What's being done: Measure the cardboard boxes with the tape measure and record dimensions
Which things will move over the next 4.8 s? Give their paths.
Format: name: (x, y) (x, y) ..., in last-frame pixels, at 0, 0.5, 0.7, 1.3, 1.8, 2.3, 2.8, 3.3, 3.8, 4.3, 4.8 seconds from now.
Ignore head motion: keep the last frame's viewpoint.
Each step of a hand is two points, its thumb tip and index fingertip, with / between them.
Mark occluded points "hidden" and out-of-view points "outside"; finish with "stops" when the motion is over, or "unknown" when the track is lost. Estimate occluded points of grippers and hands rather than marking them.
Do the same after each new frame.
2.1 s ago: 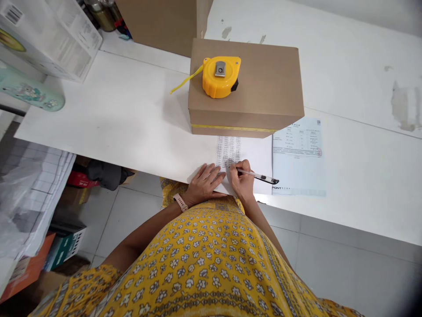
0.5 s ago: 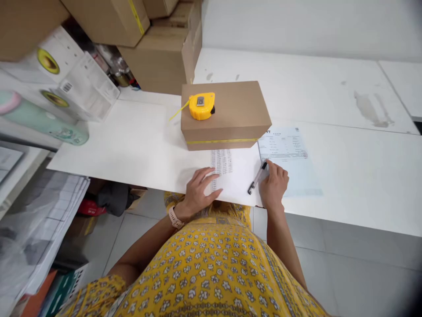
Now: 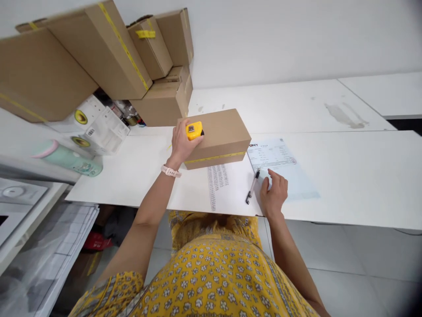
yellow tape measure: (194, 131) (209, 152) (203, 148) (160, 136) (164, 136) (164, 136) (195, 183) (226, 168) (229, 172) (223, 172) (179, 172)
left hand: (202, 140)/(192, 122) (213, 149)/(210, 140) (205, 143)/(203, 136) (163, 126)/(163, 132) (168, 126)/(169, 132) (168, 126)/(170, 133) (198, 173)/(204, 170) (224, 149)/(228, 158) (230, 153)/(232, 162) (223, 157)/(225, 162) (179, 163)/(178, 162)
right hand: (267, 180)/(265, 172) (233, 139)/(222, 155) (218, 137)/(225, 147) (246, 120)/(247, 126) (238, 122)/(243, 129) (238, 123)/(244, 130) (231, 100)/(235, 108) (215, 110)/(212, 114) (216, 113)/(212, 117) (217, 102)/(214, 108) (253, 132)/(250, 128)

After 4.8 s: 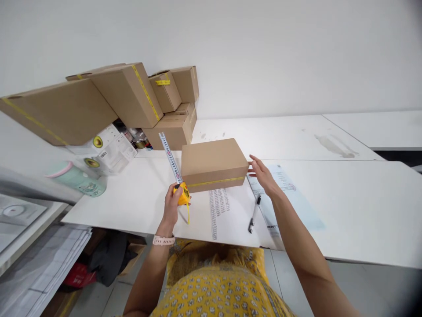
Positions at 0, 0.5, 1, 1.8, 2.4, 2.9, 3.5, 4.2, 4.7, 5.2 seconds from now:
yellow tape measure: (182, 195) (174, 169) (202, 190) (215, 198) (215, 199) (210, 221) (214, 237) (196, 182) (199, 157) (199, 157)
black and clear pen: (255, 214) (255, 214) (255, 214) (255, 214) (255, 214) (255, 214) (255, 214) (253, 213) (270, 222) (241, 218)
small cardboard box with yellow tape: (214, 164) (212, 158) (212, 150) (211, 148) (211, 149) (211, 163) (214, 158) stops
left hand: (183, 186)/(181, 184) (177, 160)/(176, 161) (206, 183)/(205, 180) (220, 192)/(218, 190) (220, 195)/(218, 190) (216, 223)/(213, 209) (221, 253)/(220, 223) (205, 193)/(198, 172) (208, 180)/(208, 171) (230, 244)/(230, 228)
right hand: (252, 159)/(249, 155) (232, 141)/(236, 135) (228, 128)/(224, 134) (226, 132)/(214, 129) (226, 131)/(217, 126) (219, 166)/(222, 157) (257, 171)/(253, 162) (248, 203)/(256, 199) (260, 210)/(254, 204) (231, 205)/(226, 205)

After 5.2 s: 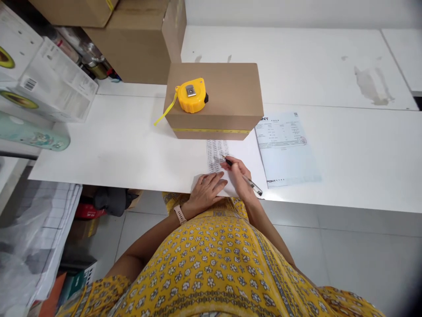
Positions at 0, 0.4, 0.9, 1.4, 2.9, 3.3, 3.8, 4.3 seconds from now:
right hand: (234, 164)/(227, 161) (224, 167)/(229, 168) (225, 168)/(230, 174) stops

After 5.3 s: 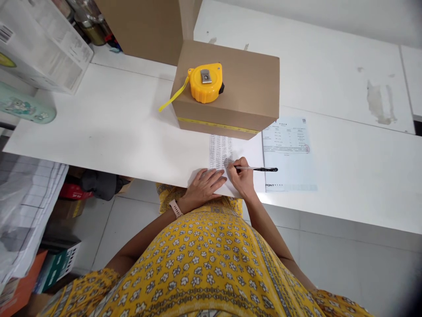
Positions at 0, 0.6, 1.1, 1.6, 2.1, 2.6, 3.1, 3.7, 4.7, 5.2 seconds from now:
yellow tape measure: (206, 83) (206, 83) (206, 83) (206, 83) (206, 83) (206, 83) (206, 83) (206, 83) (226, 112) (195, 65)
left hand: (224, 197)/(224, 179) (224, 197)/(224, 179) (223, 196)/(224, 179) (224, 196)/(224, 179) (223, 196)/(224, 179) (223, 196)/(224, 179) (223, 197)/(224, 178) (225, 195)/(225, 180) (249, 100)/(239, 87) (203, 37)/(198, 44)
right hand: (229, 164)/(234, 169) (229, 164)/(234, 169) (229, 164)/(234, 170) (230, 164)/(234, 169) (231, 164)/(235, 170) (230, 164)/(235, 169) (232, 164)/(236, 169) (262, 167)/(255, 152) (284, 115)/(248, 129) (299, 58)/(290, 92)

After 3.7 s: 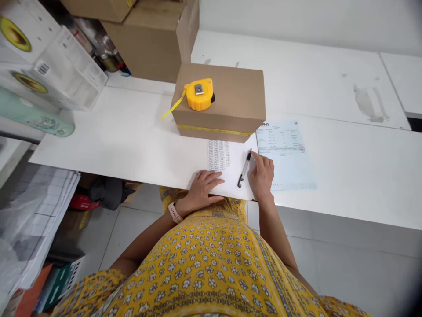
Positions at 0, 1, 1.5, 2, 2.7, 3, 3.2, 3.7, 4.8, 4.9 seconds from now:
yellow tape measure: (199, 94) (219, 118) (190, 82) (149, 77) (154, 79) (154, 78) (153, 76) (205, 142) (213, 144) (211, 143)
left hand: (224, 195)/(224, 181) (231, 104)/(226, 95) (192, 61)/(191, 66) (151, 59)/(153, 70) (154, 59)/(159, 73) (155, 59)/(159, 71) (157, 71)/(163, 70) (212, 128)/(218, 138) (224, 125)/(227, 135) (223, 125)/(225, 135)
right hand: (259, 168)/(251, 154) (263, 115)/(237, 130) (269, 70)/(269, 97) (260, 86)/(264, 100) (251, 88)/(254, 103) (251, 88)/(255, 100) (262, 74)/(266, 85) (235, 59)/(229, 65) (231, 66)/(221, 68) (231, 66)/(221, 68)

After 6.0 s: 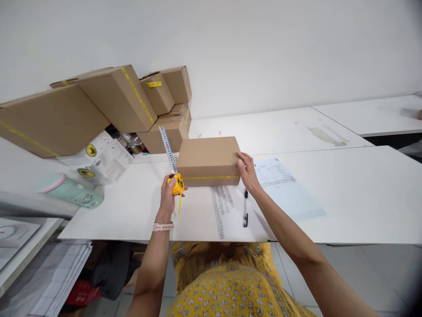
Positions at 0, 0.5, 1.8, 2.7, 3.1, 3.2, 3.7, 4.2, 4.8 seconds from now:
yellow tape measure: (176, 184) (189, 187) (220, 214) (211, 235) (217, 240) (218, 236) (204, 176) (209, 160) (211, 153)
black and clear pen: (245, 208) (245, 208) (245, 208) (245, 208) (245, 208) (245, 208) (245, 208) (248, 198) (251, 202)
small cardboard box with yellow tape: (209, 161) (214, 162) (213, 159) (213, 172) stops
left hand: (175, 177)/(175, 175) (193, 183)/(188, 174) (224, 214)/(221, 201) (218, 247)/(212, 218) (225, 262)/(217, 219) (226, 257)/(211, 211) (210, 187)/(210, 171) (219, 179)/(214, 158) (231, 232)/(229, 211)
right hand: (241, 158)/(238, 152) (237, 138)/(235, 141) (233, 144)/(216, 138) (240, 183)/(238, 169) (259, 183)/(250, 184) (242, 206)/(234, 202) (240, 206)/(244, 204) (248, 207)/(245, 202) (254, 209)/(247, 205)

